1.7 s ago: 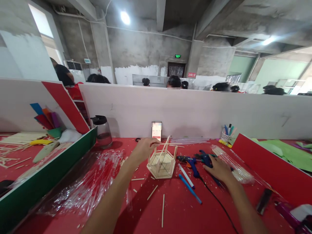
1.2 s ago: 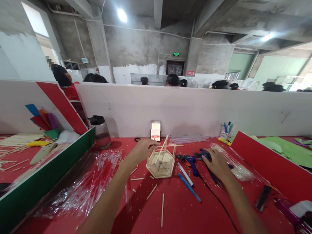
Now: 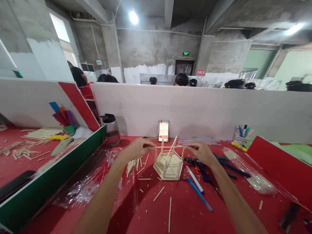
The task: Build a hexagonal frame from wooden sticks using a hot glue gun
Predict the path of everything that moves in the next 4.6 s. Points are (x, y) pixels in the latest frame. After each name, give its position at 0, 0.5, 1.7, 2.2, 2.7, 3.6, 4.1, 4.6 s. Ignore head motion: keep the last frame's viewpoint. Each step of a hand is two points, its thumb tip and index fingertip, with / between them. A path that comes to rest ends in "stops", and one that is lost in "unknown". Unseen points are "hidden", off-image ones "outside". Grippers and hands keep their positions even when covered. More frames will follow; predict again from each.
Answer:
blue marker pen: (199, 194) (199, 194) (191, 187) (186, 185) (190, 182) (198, 176) (195, 184) hidden
blue marker cap: (189, 179) (189, 179) (187, 183) (181, 183) (187, 176) (196, 163) (195, 172) hidden
right hand: (186, 147)/(182, 147) (186, 147)/(182, 147) (197, 192)/(195, 188) (191, 188)/(188, 188) unknown

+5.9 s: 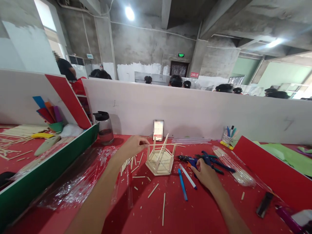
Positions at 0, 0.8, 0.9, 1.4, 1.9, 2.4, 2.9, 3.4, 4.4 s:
blue marker pen: (183, 185) (183, 185) (183, 185) (183, 185) (183, 185) (183, 185) (183, 185) (185, 194) hidden
blue hot glue gun: (191, 161) (196, 154) (193, 156) (188, 161) (189, 161) (191, 158) stops
right hand: (193, 165)/(196, 165) (197, 159)/(200, 159) (197, 162)/(197, 161) (193, 165)/(191, 164) (190, 168)/(189, 165) (189, 164)/(186, 164) (191, 165)/(188, 164) (177, 179)/(174, 170) unknown

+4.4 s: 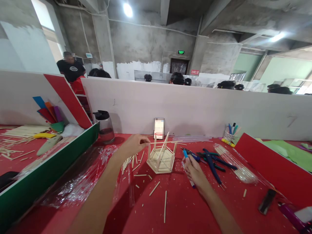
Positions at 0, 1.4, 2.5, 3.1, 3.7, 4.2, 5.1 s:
blue marker pen: hidden (170, 134) (169, 137) (172, 131) (173, 133) (175, 136) (194, 132)

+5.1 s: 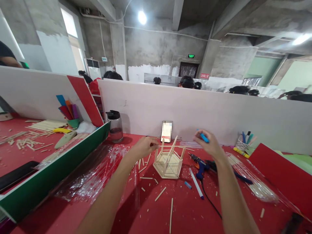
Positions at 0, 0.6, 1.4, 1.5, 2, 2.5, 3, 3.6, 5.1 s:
thin wooden stick: (172, 146) (173, 146) (169, 146) (168, 145) (168, 146) (168, 146) (170, 145) (171, 146) (184, 171)
blue marker pen: (204, 138) (213, 147) (183, 139) (183, 139) (183, 139) (182, 139) (187, 138) (196, 146) (192, 183)
left hand: (159, 146)/(157, 151) (160, 146)/(159, 149) (158, 146)/(157, 150) (158, 146)/(157, 150) (159, 145)/(158, 149) (159, 146)/(157, 150) (158, 146)/(156, 151) (159, 146)/(158, 150) (171, 177)/(170, 181)
right hand: (192, 137)/(196, 137) (208, 149)/(210, 149) (175, 139)/(176, 142) (175, 140)/(176, 143) (175, 141)/(177, 144) (175, 141)/(177, 146) (178, 138)/(176, 140) (185, 146)/(183, 144) (189, 182)/(186, 179)

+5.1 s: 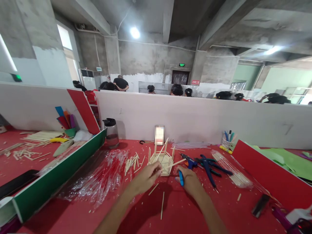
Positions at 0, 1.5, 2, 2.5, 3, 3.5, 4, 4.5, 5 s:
blue-handled wire cutters: (208, 165) (208, 165) (208, 165) (208, 165) (208, 165) (208, 165) (207, 164) (201, 158) (176, 176)
thin wooden stick: (172, 165) (171, 161) (172, 165) (174, 168) (173, 165) (164, 169) (167, 167) (161, 177) (159, 178)
blue marker pen: (181, 177) (179, 177) (180, 169) (177, 170) (179, 166) (171, 179) stops
blue marker cap: hidden (166, 170) (166, 171) (169, 173) (172, 171) (173, 169) stops
left hand: (161, 171)/(161, 175) (166, 172)/(169, 169) (164, 174)/(168, 174) (167, 175)/(173, 173) (168, 173)/(170, 172) (164, 173)/(167, 170) (168, 174)/(164, 173) (167, 175)/(168, 161) (167, 178)/(169, 162)
right hand: (178, 176)/(176, 175) (170, 170)/(171, 167) (172, 167)/(171, 169) (170, 171)/(171, 174) (171, 165)/(172, 170) (181, 167)/(182, 162) (203, 168)/(211, 162) (202, 162)/(200, 155) (182, 183)/(177, 176)

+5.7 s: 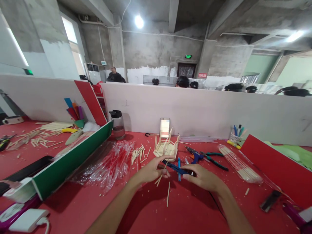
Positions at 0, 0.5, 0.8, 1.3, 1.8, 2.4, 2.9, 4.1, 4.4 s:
blue-handled wire cutters: (177, 169) (177, 168) (176, 168) (158, 167) (150, 162) (172, 163) (207, 151) (208, 155) (208, 155)
thin wooden stick: (163, 170) (163, 171) (161, 170) (142, 175) (136, 171) (138, 165) (146, 164) (165, 135) (165, 136)
left hand: (170, 172)/(174, 158) (169, 172)/(173, 158) (168, 171)/(173, 158) (153, 170)/(160, 158) (146, 165)/(152, 154) (144, 159)/(147, 153) (149, 162)/(149, 153) (162, 136)/(165, 137) (163, 136)/(166, 137)
right hand: (183, 176)/(178, 170) (182, 176)/(177, 170) (181, 175)/(177, 169) (163, 170)/(166, 174) (154, 165)/(160, 168) (177, 165)/(182, 169) (207, 153)/(216, 155) (171, 136)/(166, 134) (166, 136)/(165, 137)

